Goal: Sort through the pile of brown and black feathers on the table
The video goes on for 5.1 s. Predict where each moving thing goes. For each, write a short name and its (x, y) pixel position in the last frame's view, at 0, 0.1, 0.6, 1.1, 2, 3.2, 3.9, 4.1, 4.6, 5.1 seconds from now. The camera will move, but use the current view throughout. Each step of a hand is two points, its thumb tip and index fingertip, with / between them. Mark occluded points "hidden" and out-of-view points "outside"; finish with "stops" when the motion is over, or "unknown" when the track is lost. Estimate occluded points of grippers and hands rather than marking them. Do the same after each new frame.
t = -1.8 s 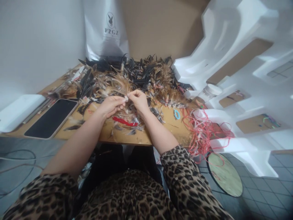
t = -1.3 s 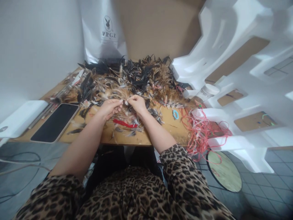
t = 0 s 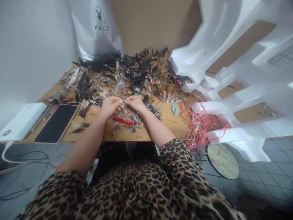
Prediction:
bunch of golden-brown feathers: (122, 95) (122, 96) (122, 96) (121, 96) (121, 98) (123, 100) (123, 101) (124, 101) (125, 101) (122, 94)

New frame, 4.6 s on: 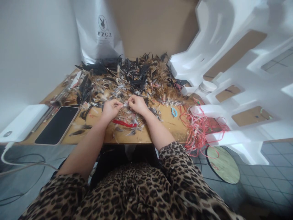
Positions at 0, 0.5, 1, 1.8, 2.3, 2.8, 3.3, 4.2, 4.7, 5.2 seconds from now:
bunch of golden-brown feathers: (125, 103) (123, 97) (122, 92) (124, 94) (124, 94) (125, 93) (127, 92) (166, 92) hidden hidden
left hand: (123, 107)/(122, 106) (123, 102)/(122, 103) (122, 103)/(118, 100) (124, 104)/(122, 103) (124, 104)/(121, 102) (125, 105)/(123, 103) (125, 103)/(123, 101) (121, 100)/(120, 100) stops
right hand: (130, 103)/(128, 103) (127, 101)/(125, 101) (124, 99)/(125, 99) (124, 102)/(123, 102) (123, 102)/(124, 101) (124, 100)/(126, 101) (127, 96)/(128, 98) (162, 98)/(162, 100) (159, 93)/(158, 90) (154, 97)/(154, 96)

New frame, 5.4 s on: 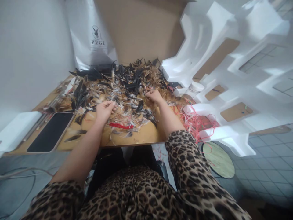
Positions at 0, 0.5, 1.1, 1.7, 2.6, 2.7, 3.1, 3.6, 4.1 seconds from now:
dark brown-black feather: (146, 92) (130, 94) (120, 103) (112, 93) (120, 95) (120, 95) (120, 95) (121, 97) (123, 96)
left hand: (115, 103)/(116, 104) (114, 103)/(112, 98) (118, 107)/(120, 104) (115, 99)/(112, 98) (120, 101)/(118, 100) stops
right hand: (146, 95)/(146, 97) (132, 97)/(133, 96) (126, 105)/(124, 104) (122, 102)/(122, 101) (120, 103)/(120, 104) (120, 103)/(120, 104) (119, 103)/(120, 105) (118, 104)/(120, 105) (122, 102)/(123, 103)

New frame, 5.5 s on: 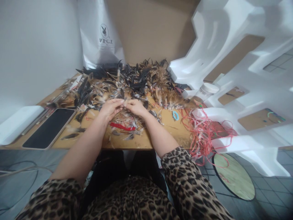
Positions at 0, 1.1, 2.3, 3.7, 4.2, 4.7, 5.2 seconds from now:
dark brown-black feather: (123, 95) (124, 96) (124, 95) (126, 100) stops
left hand: (125, 102)/(124, 102) (126, 103)/(125, 102) (125, 103)/(124, 102) (127, 105)/(126, 105) (126, 108)/(125, 106) (130, 105)/(129, 105) (128, 106)/(128, 105)
right hand: (122, 104)/(126, 110) (125, 100)/(128, 103) (126, 100)/(130, 103) (127, 101)/(129, 101) (127, 103)/(127, 100) (128, 100)/(132, 101) (127, 102)/(132, 104)

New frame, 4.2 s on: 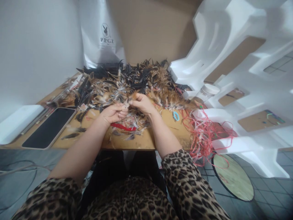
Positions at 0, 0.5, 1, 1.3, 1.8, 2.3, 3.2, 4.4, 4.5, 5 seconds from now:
fluffy grey-brown feather: hidden hidden hidden hidden (124, 97) (123, 98) (115, 95) (124, 98) stops
left hand: (127, 108)/(126, 106) (131, 105)/(130, 105) (129, 106)/(129, 106) (128, 104)/(128, 104) (126, 103)/(126, 102) (125, 103)/(124, 102) (116, 97)/(115, 98) (125, 104)/(124, 103) (126, 104)/(124, 104) (127, 104)/(126, 103)
right hand: (129, 103)/(129, 100) (129, 100)/(133, 101) (128, 102)/(133, 104) (128, 100)/(132, 103) (126, 100)/(127, 98) (125, 103)/(127, 102) (135, 102)/(134, 102) (134, 95)/(135, 97) (133, 96)/(134, 97) (129, 97)/(130, 98)

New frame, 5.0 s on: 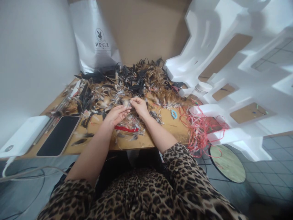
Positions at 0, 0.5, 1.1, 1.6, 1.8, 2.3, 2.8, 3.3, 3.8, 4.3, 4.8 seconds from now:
fluffy grey-brown feather: (126, 103) (124, 100) (125, 101) (121, 100) (121, 100) (121, 100) (121, 100) (124, 101) (128, 105) (126, 104) (121, 100)
small tan feather: hidden hidden hidden hidden hidden (138, 102) (136, 111) (136, 104) (131, 101) (129, 103) (136, 105)
left hand: (128, 108)/(127, 107) (127, 105)/(125, 106) (129, 108)/(128, 108) (124, 104)/(123, 105) (124, 104)/(123, 105) (124, 104)/(123, 105) (124, 104)/(123, 105) (125, 106)/(124, 106) (129, 110)/(129, 108) (129, 109)/(129, 106) (124, 104)/(122, 104)
right hand: (130, 101)/(130, 101) (127, 103)/(128, 104) (127, 104)/(129, 105) (140, 106)/(140, 107) (140, 111)/(140, 110) (138, 102)/(139, 104) (137, 108)/(138, 110) (137, 100)/(138, 101) (134, 96)/(133, 98) (130, 99)/(130, 100) (136, 102)/(136, 103)

